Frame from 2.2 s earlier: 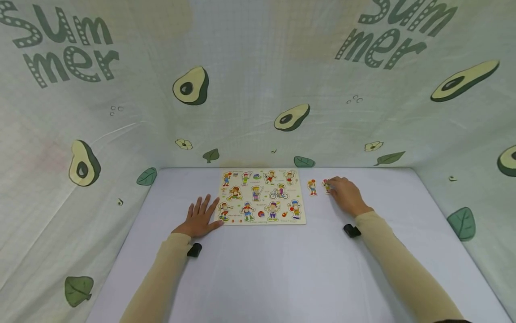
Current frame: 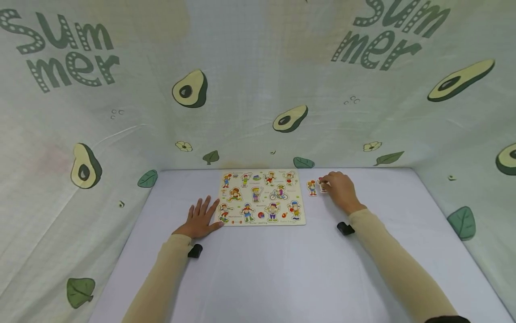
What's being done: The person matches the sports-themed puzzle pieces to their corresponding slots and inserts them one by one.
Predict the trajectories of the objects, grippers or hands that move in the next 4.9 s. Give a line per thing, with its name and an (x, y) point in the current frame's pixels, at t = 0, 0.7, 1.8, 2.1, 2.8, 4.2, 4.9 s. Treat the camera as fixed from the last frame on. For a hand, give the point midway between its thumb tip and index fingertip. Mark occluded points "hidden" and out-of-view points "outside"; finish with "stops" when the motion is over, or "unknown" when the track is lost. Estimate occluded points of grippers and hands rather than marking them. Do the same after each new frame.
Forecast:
puzzle piece of a child in a green top: (323, 187) (296, 182) (253, 182) (248, 182) stops
right hand: (325, 185) (296, 182) (251, 181) (247, 180) (245, 182) (266, 179) (318, 187)

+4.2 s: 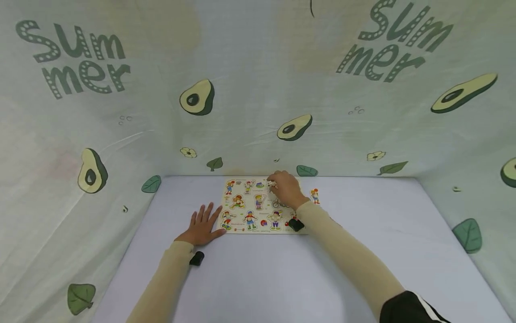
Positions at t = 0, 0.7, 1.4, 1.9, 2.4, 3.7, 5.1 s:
puzzle piece of a child with orange hair and red shoes: (315, 196) (315, 196) (315, 196) (314, 196) (313, 195) (274, 188) (240, 188)
right hand: (270, 186) (322, 195) (319, 200) (318, 198) (317, 195) (273, 187) (238, 188)

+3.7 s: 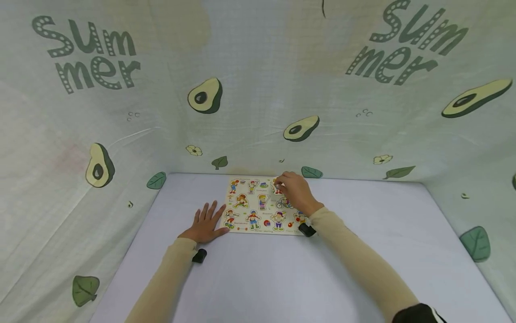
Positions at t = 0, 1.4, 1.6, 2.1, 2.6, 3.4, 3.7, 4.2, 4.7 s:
puzzle piece of a child with orange hair and red shoes: (279, 188) (244, 188) (243, 188) (236, 187) stops
right hand: (278, 188) (243, 187) (241, 187) (236, 187) (234, 187) (231, 186) (231, 187) (232, 187) (241, 185)

